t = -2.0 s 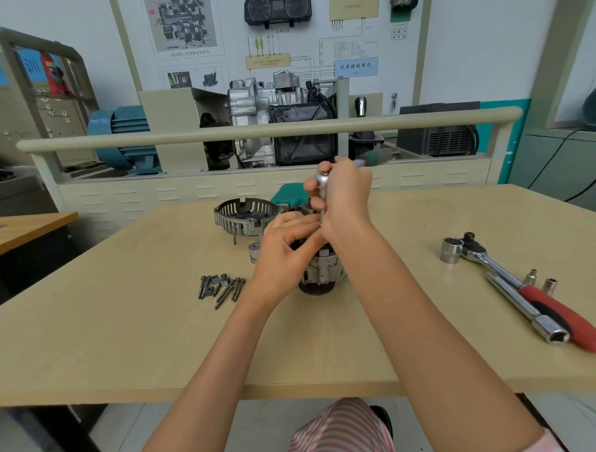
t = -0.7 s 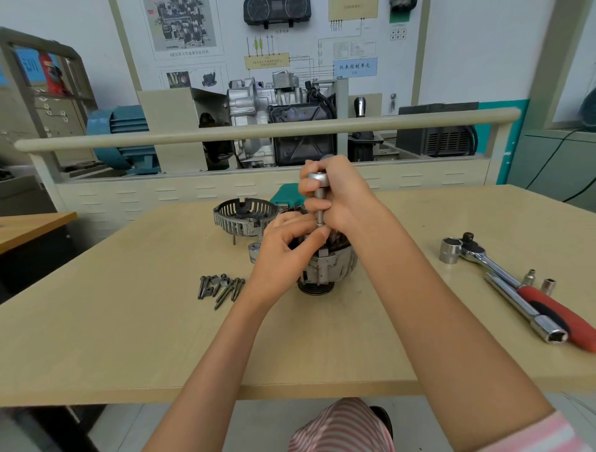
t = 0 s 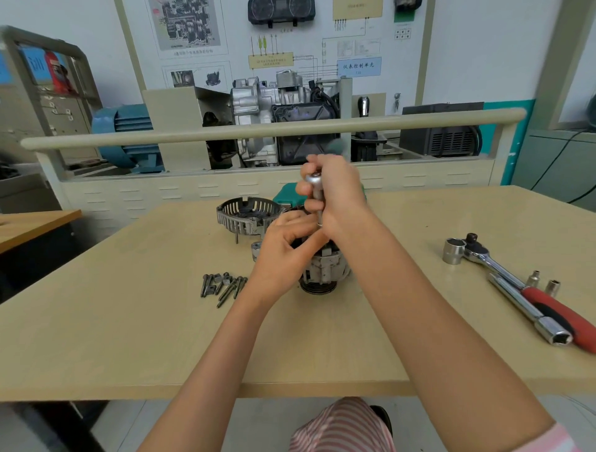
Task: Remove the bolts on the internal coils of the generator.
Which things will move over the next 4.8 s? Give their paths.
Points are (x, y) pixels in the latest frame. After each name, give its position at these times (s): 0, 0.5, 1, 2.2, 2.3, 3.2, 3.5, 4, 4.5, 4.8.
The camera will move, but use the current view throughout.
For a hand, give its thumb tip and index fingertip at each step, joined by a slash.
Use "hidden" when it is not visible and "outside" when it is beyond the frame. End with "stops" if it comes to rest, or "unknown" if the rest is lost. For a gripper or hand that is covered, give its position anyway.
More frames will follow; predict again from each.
ratchet wrench with green and grey handle: (320, 171) (324, 172) (326, 172) (380, 168) (350, 165) (373, 169) (324, 174) (323, 174) (322, 174) (330, 172)
left hand: (329, 229)/(332, 251) (331, 228)/(329, 253) (333, 226)/(339, 243) (328, 232)/(342, 244) (331, 229)/(343, 243) (328, 230)/(342, 248) (332, 227)/(326, 248) (333, 227)/(330, 247) (333, 226)/(330, 251) (334, 227)/(344, 231)
right hand: (315, 165)/(307, 161) (312, 168)/(311, 163) (319, 170)/(314, 164) (355, 166)/(349, 162) (334, 168)/(328, 163) (348, 169)/(342, 164) (315, 171)/(311, 163) (311, 172)/(308, 163) (312, 173)/(307, 163) (328, 173)/(323, 164)

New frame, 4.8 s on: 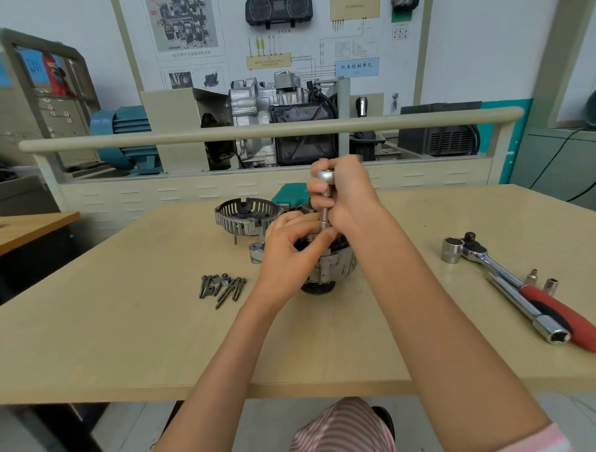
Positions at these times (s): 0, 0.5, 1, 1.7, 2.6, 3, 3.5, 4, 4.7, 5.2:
ratchet wrench with green and grey handle: (328, 172) (340, 164) (337, 165) (320, 173) (316, 173) (348, 167) (329, 167) (327, 169) (315, 174) (320, 174)
left hand: (332, 227)/(341, 232) (328, 231)/(337, 246) (329, 230)/(339, 247) (332, 228)/(335, 244) (333, 228)/(339, 241) (333, 230)/(343, 240) (330, 231)/(338, 245) (332, 229)/(341, 241) (331, 228)/(328, 250) (330, 228)/(325, 254)
right hand: (326, 173)/(321, 164) (328, 169)/(320, 161) (330, 169)/(321, 161) (304, 169)/(297, 162) (313, 171)/(309, 161) (335, 170)/(329, 159) (326, 166)/(315, 158) (324, 169)/(317, 160) (298, 170)/(299, 162) (303, 170)/(310, 163)

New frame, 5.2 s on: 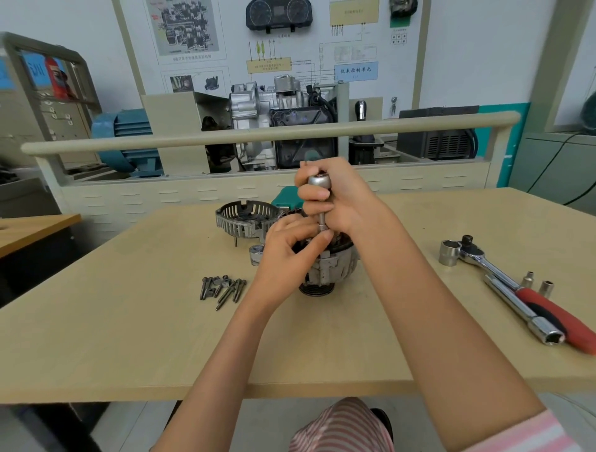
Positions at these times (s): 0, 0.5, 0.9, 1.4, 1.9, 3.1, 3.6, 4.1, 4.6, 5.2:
ratchet wrench with green and grey handle: (319, 177) (321, 177) (319, 176) (318, 177) (321, 175) (320, 177) (323, 177) (319, 176) (361, 168) (320, 179)
left hand: (329, 231)/(324, 256) (326, 228)/(319, 252) (326, 229)/(324, 250) (328, 229)/(324, 249) (327, 231)/(332, 246) (328, 231)/(324, 256) (328, 229)/(333, 244) (325, 227)/(324, 245) (326, 228)/(338, 233) (329, 228)/(323, 250)
right hand: (303, 173)/(310, 166) (307, 174)/(310, 165) (309, 175)/(307, 167) (311, 177)/(309, 168) (316, 172)/(310, 166) (314, 169)/(308, 166) (316, 166)/(312, 164) (301, 173)/(301, 163) (334, 169)/(323, 165) (298, 177)/(285, 163)

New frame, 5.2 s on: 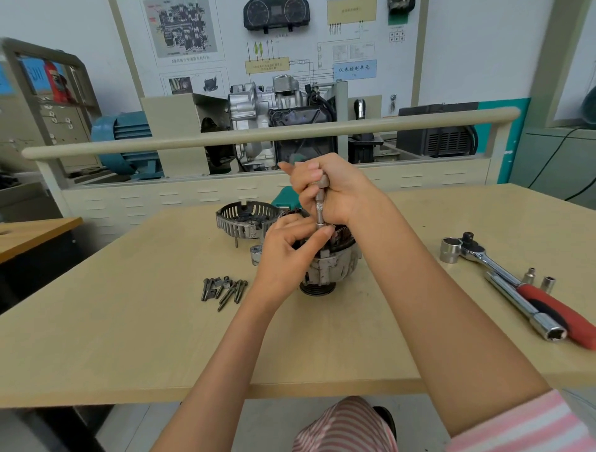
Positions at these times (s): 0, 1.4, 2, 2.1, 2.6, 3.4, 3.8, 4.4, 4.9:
ratchet wrench with green and grey handle: (319, 179) (351, 165) (326, 170) (314, 178) (316, 178) (348, 166) (313, 178) (327, 170) (345, 167)
left hand: (329, 228)/(323, 250) (325, 230)/(340, 238) (327, 229)/(338, 242) (327, 226)/(321, 250) (328, 226)/(335, 241) (322, 235)/(334, 250) (326, 229)/(324, 248) (323, 233)/(332, 247) (325, 234)/(336, 248)
right hand: (297, 177)/(284, 163) (329, 170)/(326, 156) (318, 173)/(310, 159) (305, 176)/(297, 159) (309, 177)/(305, 162) (325, 169)/(319, 158) (290, 173)/(279, 163) (313, 172)/(305, 154) (327, 169)/(321, 158)

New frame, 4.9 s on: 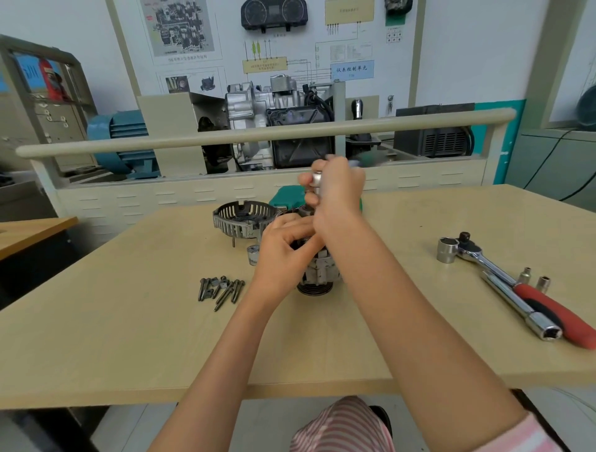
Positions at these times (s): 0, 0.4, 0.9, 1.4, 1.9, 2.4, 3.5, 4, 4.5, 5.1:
ratchet wrench with green and grey handle: (343, 167) (316, 176) (307, 176) (306, 178) (309, 176) (302, 176) (331, 167) (323, 168) (315, 176) (364, 167)
left hand: (323, 233)/(334, 248) (325, 228)/(320, 255) (324, 229)/(320, 251) (327, 228)/(331, 249) (324, 230)/(322, 256) (323, 229)/(324, 252) (322, 235)/(330, 251) (324, 233)/(335, 247) (325, 231)/(326, 251) (317, 238)/(332, 251)
right hand: (325, 168)/(319, 157) (299, 173)/(297, 160) (292, 171)/(289, 162) (288, 169)/(282, 161) (288, 170)/(282, 162) (281, 168)/(273, 164) (320, 166)/(313, 159) (315, 167)/(306, 160) (310, 171)/(308, 160) (339, 165)/(332, 159)

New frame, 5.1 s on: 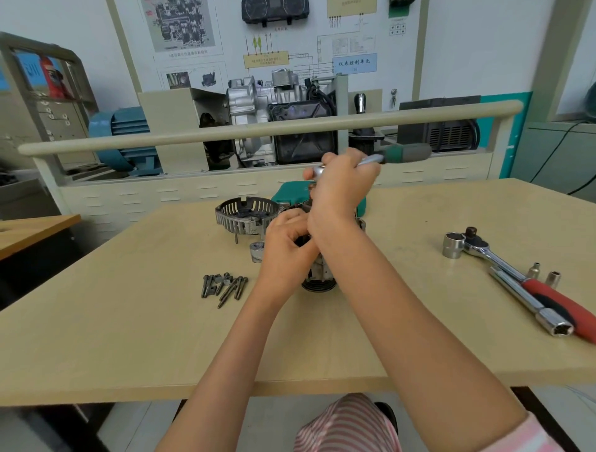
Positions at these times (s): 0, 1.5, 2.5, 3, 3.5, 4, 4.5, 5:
ratchet wrench with green and grey handle: (369, 160) (362, 160) (382, 165) (345, 151) (358, 183) (333, 195) (337, 197) (325, 183)
small metal bolt: hidden hidden hidden hidden (330, 229) (326, 229) (322, 228) (301, 200)
left hand: (321, 234)/(336, 247) (326, 229)/(337, 242) (327, 229)/(340, 224) (324, 236)/(333, 216) (325, 230)/(331, 220) (326, 229)/(332, 220) (317, 218)/(324, 215) (294, 171)/(298, 169)
right hand: (343, 158)/(336, 153) (332, 163)/(330, 153) (354, 160)/(351, 152) (343, 133)/(346, 131) (340, 204)/(337, 204) (314, 237)/(335, 218) (309, 235)/(329, 218) (293, 227)/(312, 210)

